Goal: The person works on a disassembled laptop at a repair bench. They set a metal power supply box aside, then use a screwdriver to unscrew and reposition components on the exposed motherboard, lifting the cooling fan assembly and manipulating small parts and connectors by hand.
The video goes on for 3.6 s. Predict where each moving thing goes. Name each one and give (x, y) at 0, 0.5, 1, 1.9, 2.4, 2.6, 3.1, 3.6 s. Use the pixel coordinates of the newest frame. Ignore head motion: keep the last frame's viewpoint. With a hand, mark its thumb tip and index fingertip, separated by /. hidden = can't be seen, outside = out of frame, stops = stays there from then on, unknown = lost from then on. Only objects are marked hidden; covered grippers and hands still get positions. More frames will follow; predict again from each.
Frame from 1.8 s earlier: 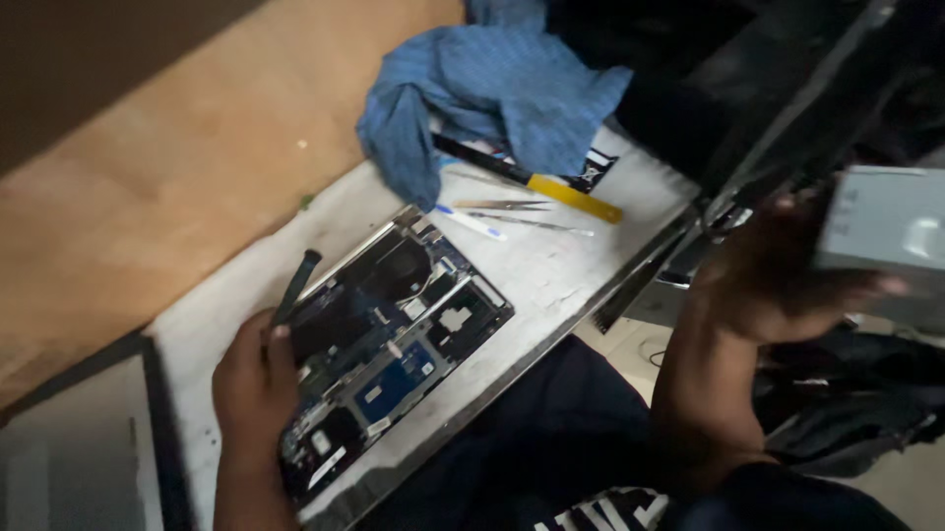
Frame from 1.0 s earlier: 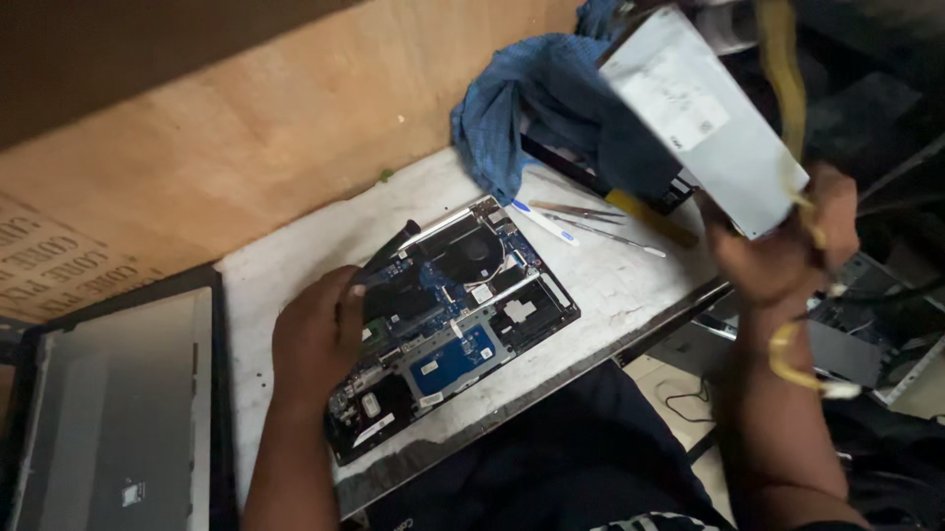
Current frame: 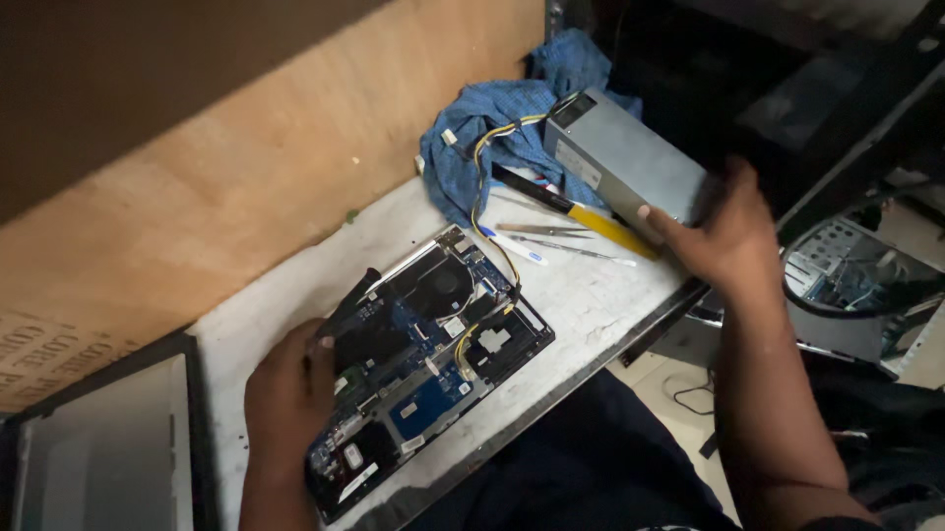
grey metal power supply box with wires: (628, 162) (621, 143) (632, 157) (600, 175) (591, 188) (590, 190) (598, 182) (609, 172)
right hand: (645, 215)/(728, 169) (649, 214)/(676, 161) (658, 207)/(703, 158) (618, 249)/(679, 175) (616, 262)/(667, 178) (615, 262)/(666, 183) (620, 250)/(679, 173) (641, 197)/(672, 169)

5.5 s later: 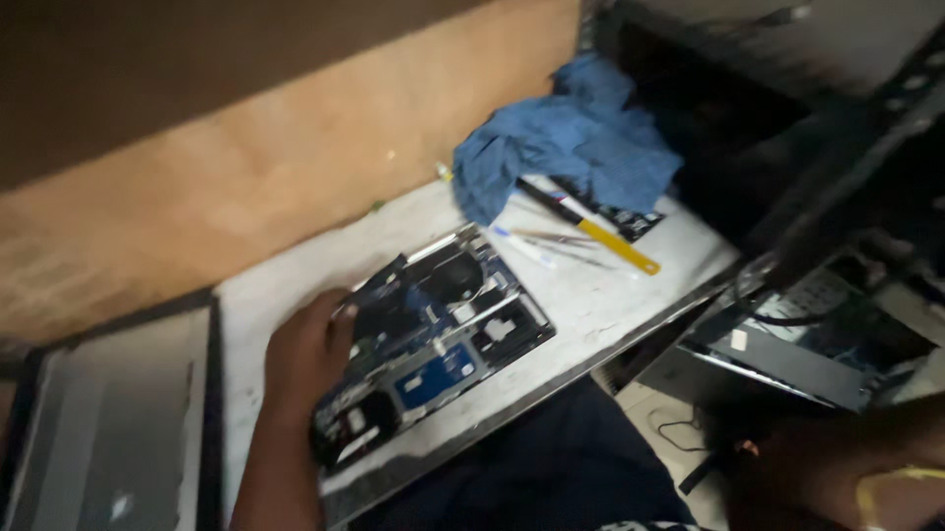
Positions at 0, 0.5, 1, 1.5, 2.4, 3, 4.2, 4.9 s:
dark-handled precision screwdriver: (366, 286) (364, 290) (373, 294) (376, 303) (354, 308) (363, 305) stops
long yellow screwdriver: hidden hidden hidden hidden (715, 409) (568, 241) (555, 269) (555, 269)
left hand: (354, 307)/(350, 290) (349, 312)/(345, 294) (354, 321)/(349, 304) (357, 329)/(352, 311) (336, 332)/(330, 312) (346, 330)/(340, 310) stops

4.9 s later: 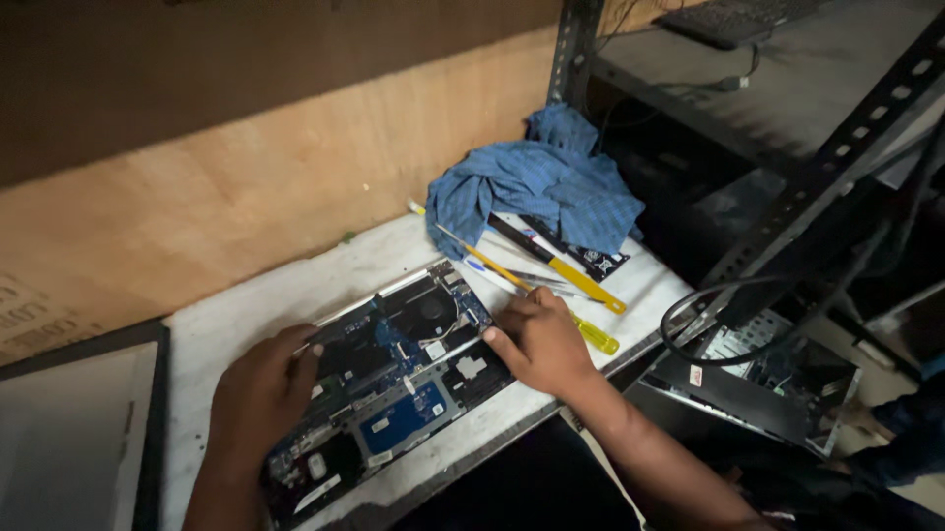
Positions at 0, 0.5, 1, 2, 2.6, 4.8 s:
dark-handled precision screwdriver: (337, 324) (340, 327) (338, 322) (370, 334) (369, 334) (381, 320)
left hand: (318, 352)/(311, 327) (323, 349)/(317, 326) (328, 336)/(322, 313) (347, 349)/(341, 339) (338, 348)/(340, 343) outside
right hand: (488, 336)/(499, 334) (481, 334)/(503, 332) (489, 308)/(510, 322) (418, 334)/(409, 293) (413, 337)/(414, 299) (426, 322)/(424, 306)

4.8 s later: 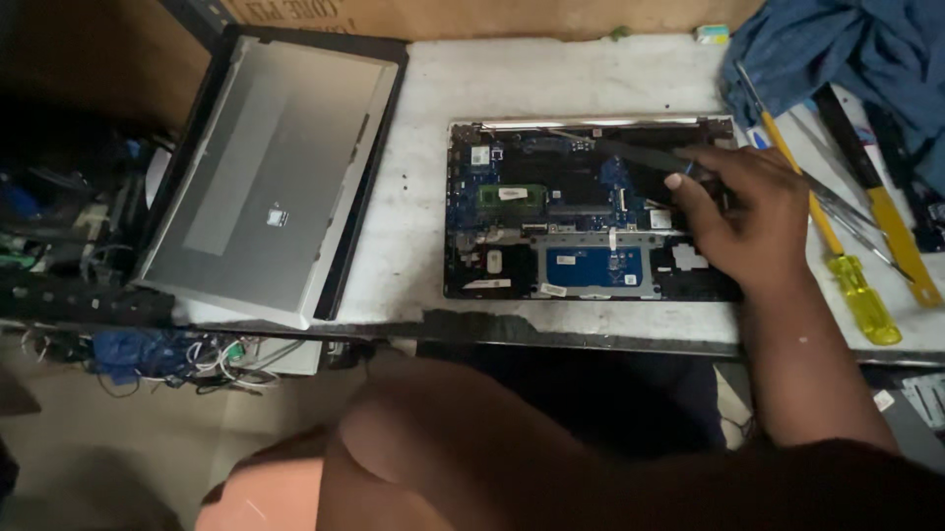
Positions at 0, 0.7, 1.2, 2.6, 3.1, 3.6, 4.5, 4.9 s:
dark-handled precision screwdriver: (628, 152) (653, 163) (608, 170) (603, 159) (608, 165) (614, 159) (606, 147) (633, 173)
left hand: outside (659, 270)/(707, 220) (560, 176)/(561, 163) (555, 160)/(556, 147) (558, 166)/(560, 153) (562, 172)/(569, 153) (554, 157)/(559, 148) (574, 186)/(579, 174)
right hand: (678, 179)/(688, 159) (673, 182)/(679, 156) (670, 170)/(679, 164) (662, 166)/(685, 173) (657, 175)/(692, 181) (662, 168)/(691, 175) (669, 171)/(694, 123) (682, 183)/(695, 151)

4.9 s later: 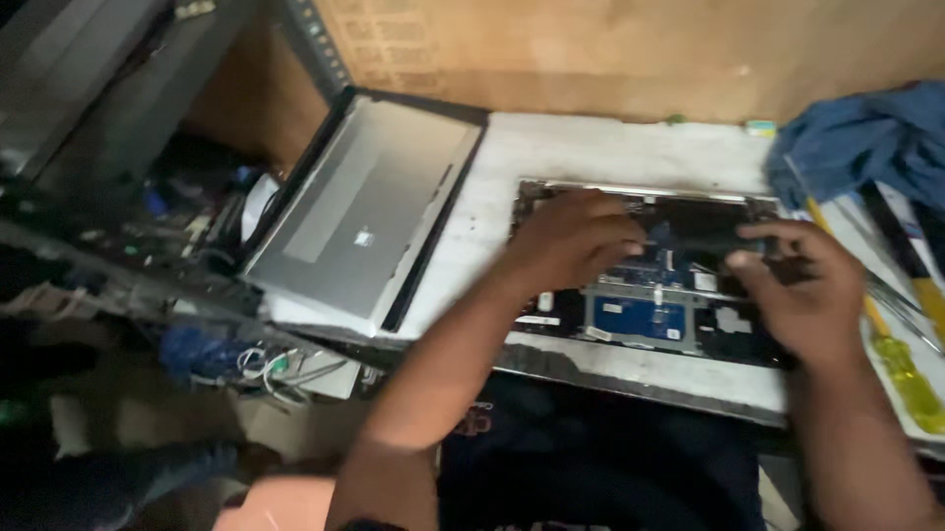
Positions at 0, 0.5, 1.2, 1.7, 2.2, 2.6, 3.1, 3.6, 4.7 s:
dark-handled precision screwdriver: (688, 246) (785, 231) outside (840, 214) (804, 171) (757, 204) (747, 206) (738, 214) (719, 219)
left hand: (632, 251)/(637, 241) (483, 223)/(488, 207) (459, 238)/(462, 239) (463, 226)/(470, 226) (633, 208)/(626, 192) (626, 218)/(627, 213) (633, 224)/(636, 216) (631, 231)/(627, 228) (594, 237)/(596, 227)
right hand: (735, 260)/(748, 233) (927, 225)/(895, 238) outside (903, 217)/(900, 226) (877, 156)/(867, 159) (819, 193)/(819, 195) (798, 196)/(803, 195) (765, 203)/(789, 194) (707, 222)/(746, 207)

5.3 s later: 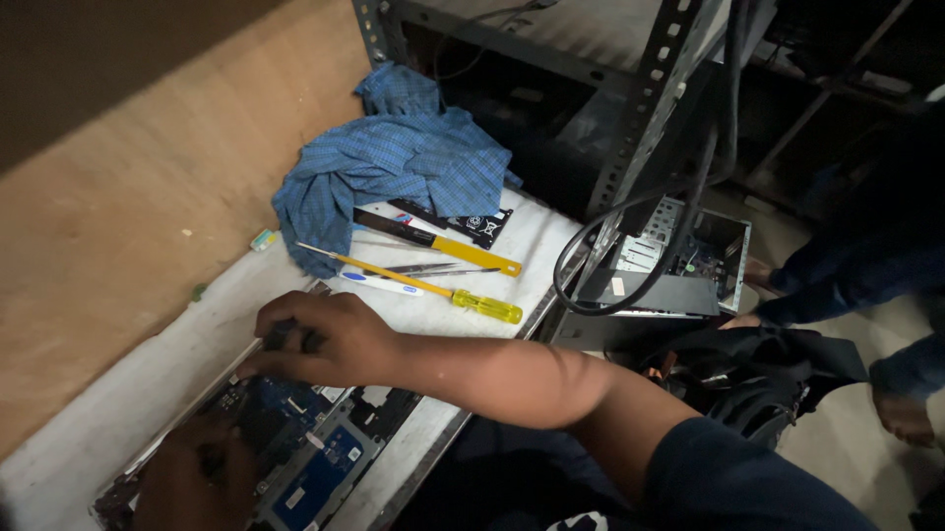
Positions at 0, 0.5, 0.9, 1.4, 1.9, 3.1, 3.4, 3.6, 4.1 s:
dark-handled precision screwdriver: (266, 358) (254, 360) (261, 356) (237, 255) (258, 254) (254, 257) (254, 259) (255, 260) (255, 268)
left hand: (240, 434)/(224, 425) (232, 424)/(218, 417) (247, 425)/(239, 417) (265, 318)/(255, 291) (276, 314)/(275, 266) (284, 315)/(264, 271) (287, 314)/(264, 272) (286, 311)/(262, 271) (239, 327)/(210, 304)
right hand: (257, 373)/(270, 335) (257, 374)/(237, 330) (259, 348)/(217, 308) (229, 248)/(188, 210) (232, 241)/(195, 205) (226, 245)/(192, 207) (226, 253)/(196, 215) (224, 264)/(201, 221) (228, 264)/(207, 227)

